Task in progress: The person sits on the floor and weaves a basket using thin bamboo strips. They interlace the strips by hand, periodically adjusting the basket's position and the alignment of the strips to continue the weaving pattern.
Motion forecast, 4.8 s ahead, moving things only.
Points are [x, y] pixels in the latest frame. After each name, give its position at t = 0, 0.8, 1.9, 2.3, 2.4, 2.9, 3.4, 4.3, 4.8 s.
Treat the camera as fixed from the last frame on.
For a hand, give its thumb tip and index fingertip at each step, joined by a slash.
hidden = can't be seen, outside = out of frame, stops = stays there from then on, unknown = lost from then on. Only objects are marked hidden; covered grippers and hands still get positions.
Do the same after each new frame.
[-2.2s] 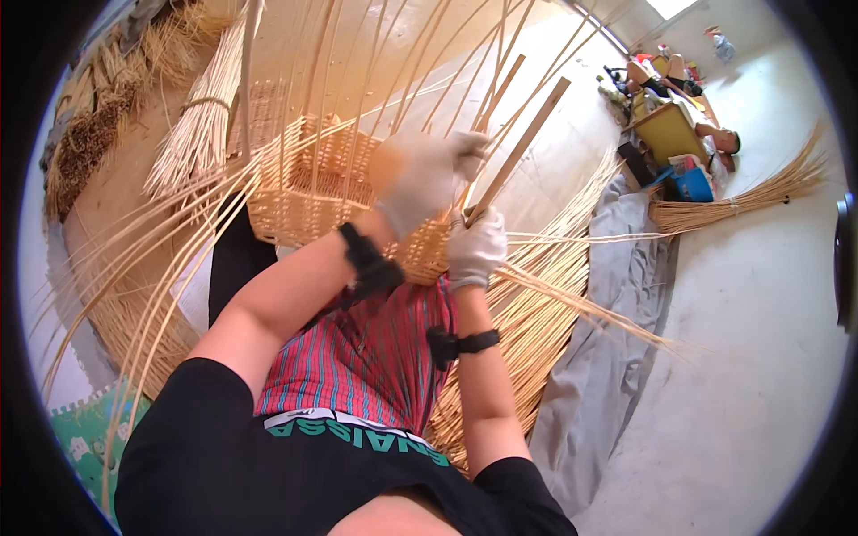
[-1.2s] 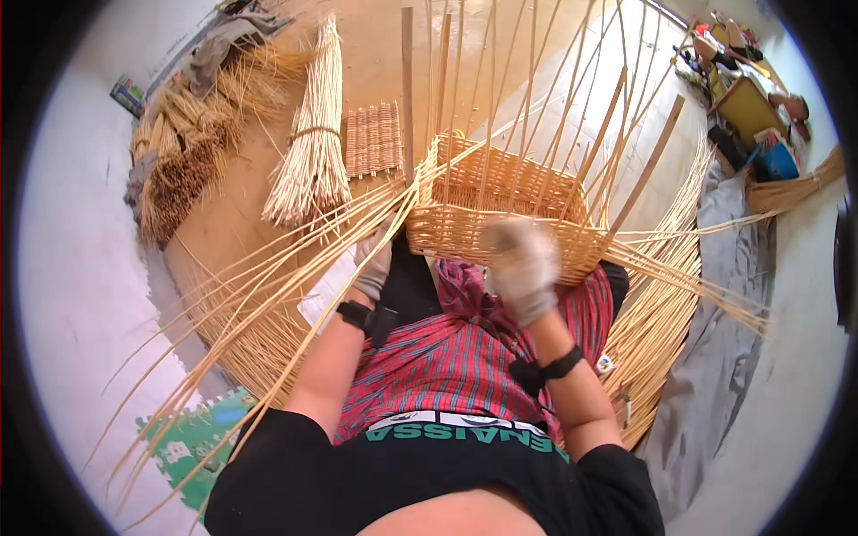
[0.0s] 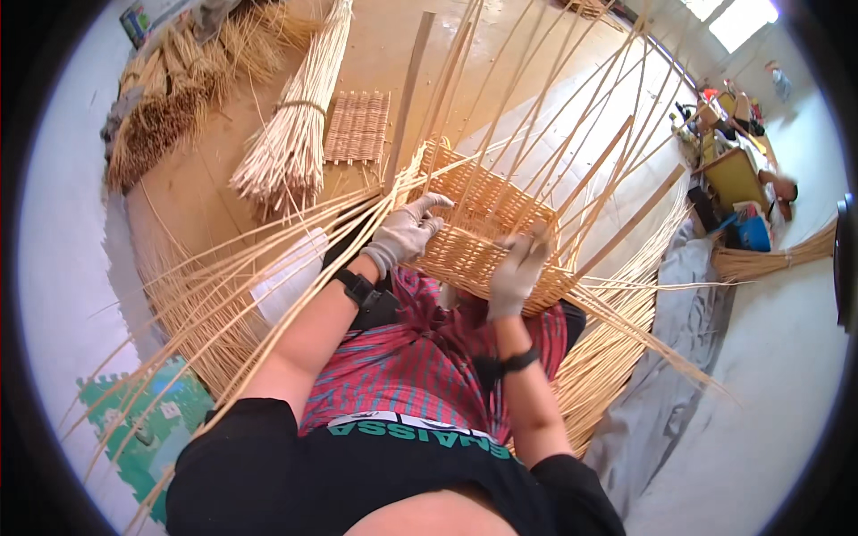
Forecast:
partly woven rectangular basket: [483, 230] [476, 228] [476, 235] [472, 229] [474, 229] [471, 232] [466, 238] [473, 234] [469, 220]
left hand: [433, 223]/[441, 210] [489, 229]/[480, 238] [509, 218]/[485, 208] [529, 250]/[523, 238] [532, 249]/[525, 243] [549, 244]/[536, 232] [551, 240]/[534, 245] [342, 259]/[349, 238] [333, 226]/[349, 219]
right hand: [507, 227]/[524, 212] [539, 206]/[550, 178] [548, 256]/[549, 254] [563, 225]/[576, 194] [570, 208]/[584, 167] [601, 284]/[606, 270] [598, 288]/[587, 284] [309, 361]/[299, 327] [509, 218]/[496, 221]

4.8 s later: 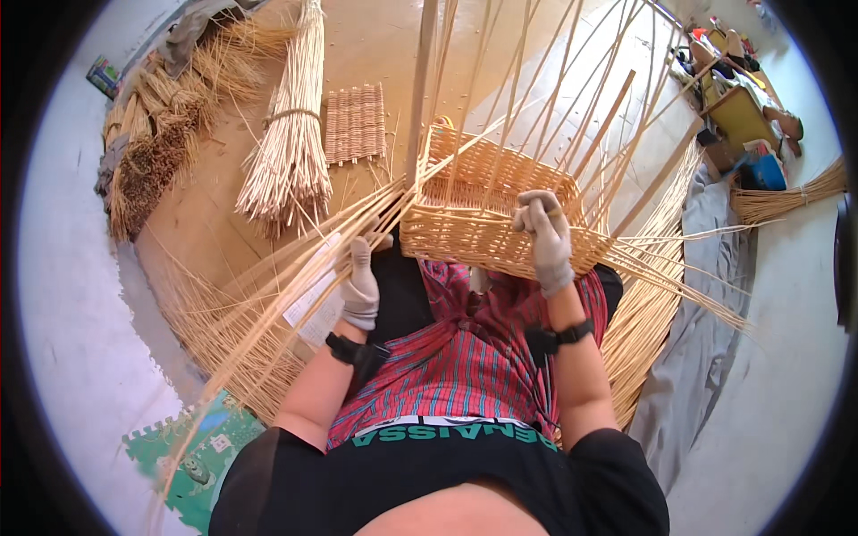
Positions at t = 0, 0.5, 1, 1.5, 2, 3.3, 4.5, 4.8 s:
partly woven rectangular basket: [499, 205] [496, 197] [499, 204] [509, 208] [511, 216] [500, 215] [515, 213] [522, 216]
left hand: [358, 234]/[373, 223] [442, 195]/[420, 159] [430, 198]/[404, 165] [498, 203]/[482, 206] [499, 181]/[486, 162] [425, 241]/[431, 229] [400, 222]/[394, 192] [413, 228]/[388, 206]
right hand: [540, 197]/[527, 202] [483, 112]/[486, 107] [533, 217]/[529, 209] [535, 156]/[551, 117] [581, 239]/[582, 225] [574, 207]/[580, 192] [437, 89]/[420, 102] [476, 91]/[455, 80]

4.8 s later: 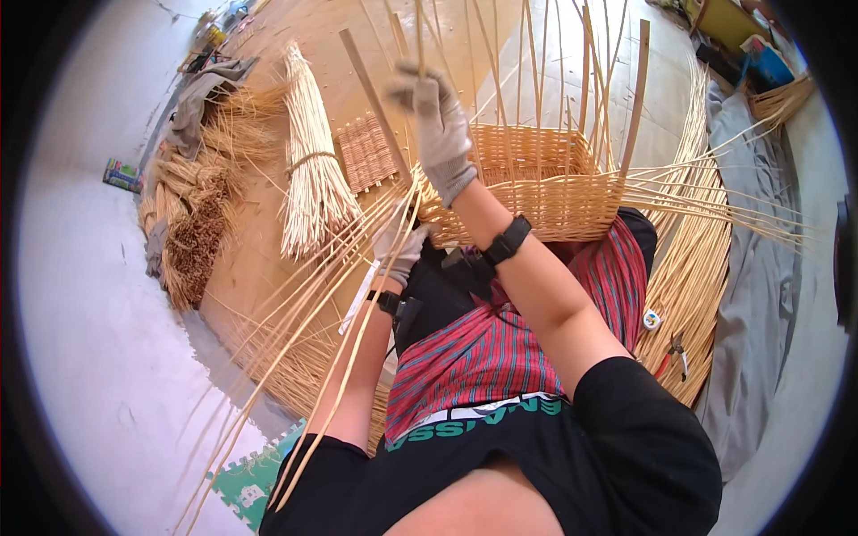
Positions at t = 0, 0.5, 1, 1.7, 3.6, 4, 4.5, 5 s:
partly woven rectangular basket: [523, 186] [511, 183] [508, 178] [506, 185] [512, 189] [512, 187] [512, 179] [503, 172]
left hand: [434, 228]/[406, 215] [451, 216]/[433, 197] [468, 177]/[456, 184] [510, 171]/[494, 167] [523, 188]/[517, 169] [389, 203]/[389, 201] [402, 217]/[373, 184] [371, 202]/[385, 193]
right hand: [421, 89]/[405, 86] [530, 170]/[522, 175] [508, 129]/[520, 95] [579, 180]/[584, 172] [585, 181]/[594, 155] [525, 228]/[524, 205] [385, 316]/[375, 296] [532, 147]/[520, 146]

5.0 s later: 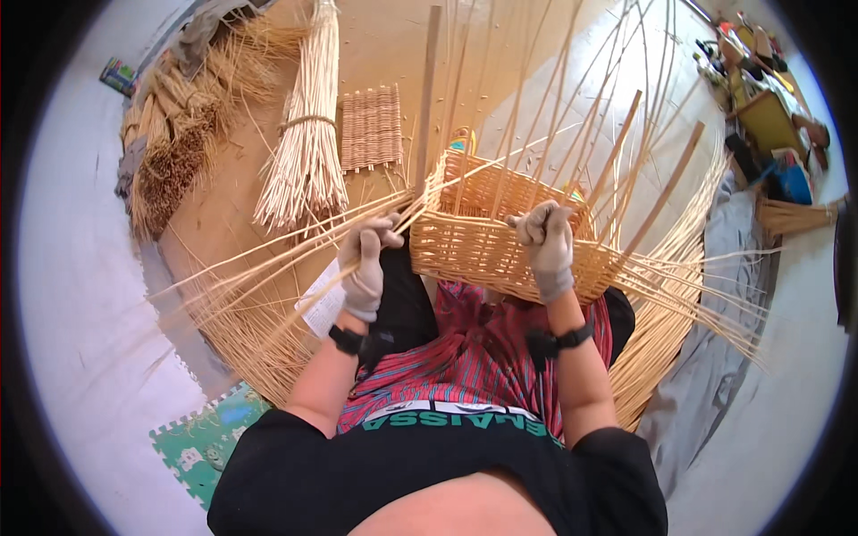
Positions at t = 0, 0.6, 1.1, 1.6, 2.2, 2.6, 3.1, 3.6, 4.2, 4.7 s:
partly woven rectangular basket: [509, 230] [507, 226] [505, 232] [514, 229] [507, 237] [522, 245] [510, 237] [530, 247] [613, 275] [602, 289]
left hand: [367, 227]/[382, 217] [444, 198]/[434, 183] [424, 215]/[414, 200] [497, 209]/[487, 220] [551, 221]/[534, 223] [575, 184]/[547, 176] [596, 223]/[577, 210] [423, 106]/[388, 88] [504, 375]/[480, 354] [582, 346]/[532, 360]
right hand: [548, 218]/[536, 213] [472, 111]/[472, 97] [554, 239]/[558, 230] [545, 151]/[549, 122] [619, 213]/[619, 199] [629, 243]/[625, 232] [672, 185]/[697, 163] [659, 203]/[666, 185] [767, 243]/[741, 253] [756, 255]/[744, 262]

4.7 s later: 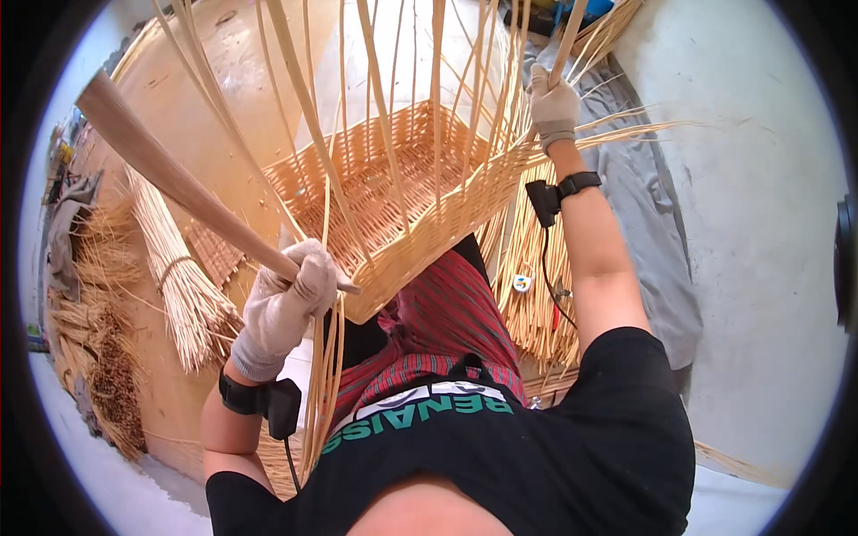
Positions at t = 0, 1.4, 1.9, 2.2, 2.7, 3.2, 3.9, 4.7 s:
partly woven rectangular basket: [395, 208] [327, 242] [320, 240] [323, 248] [327, 246] [329, 237] [343, 236] [329, 243]
left hand: [311, 251]/[318, 292] [418, 210]/[391, 168] [418, 208]/[398, 169] [412, 210]/[396, 171] [338, 209]/[340, 201] [386, 217]/[383, 191] [282, 294]/[271, 287] [257, 309]/[228, 296]
right hand: [533, 68]/[536, 85] [376, 154]/[378, 151] [459, 170]/[460, 165] [443, 210]/[428, 211] [398, 201]/[406, 188] [401, 177]/[417, 170] [426, 166]/[446, 163] [310, 388]/[280, 392]

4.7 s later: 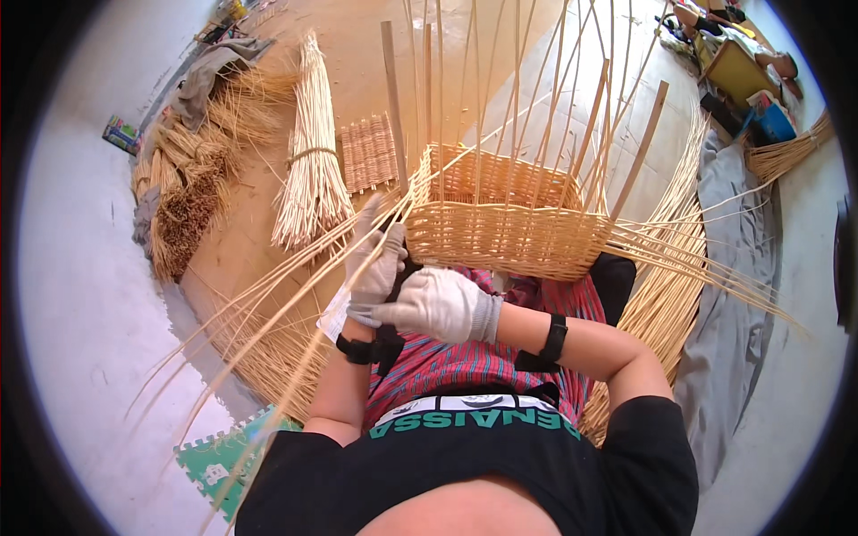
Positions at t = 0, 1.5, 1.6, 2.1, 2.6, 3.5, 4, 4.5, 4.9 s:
partly woven rectangular basket: [503, 214] [494, 215] [501, 214] [495, 213] [504, 217] [501, 210] [490, 211] [472, 208] [471, 205]
left hand: [403, 230]/[377, 203] [469, 192]/[459, 208] [471, 190]/[459, 199] [511, 200]/[506, 197] [521, 185]/[513, 190] [546, 222]/[542, 199] [400, 245]/[404, 228] [434, 215]/[436, 193] [443, 201]/[436, 193]
right hand: [408, 328]/[377, 315] [526, 225]/[523, 217] [557, 208]/[555, 204] [564, 150]/[575, 125] [606, 217]/[605, 215] [581, 229]/[592, 210] [381, 288]/[373, 273] [475, 271]/[473, 269] [450, 114]/[450, 84]

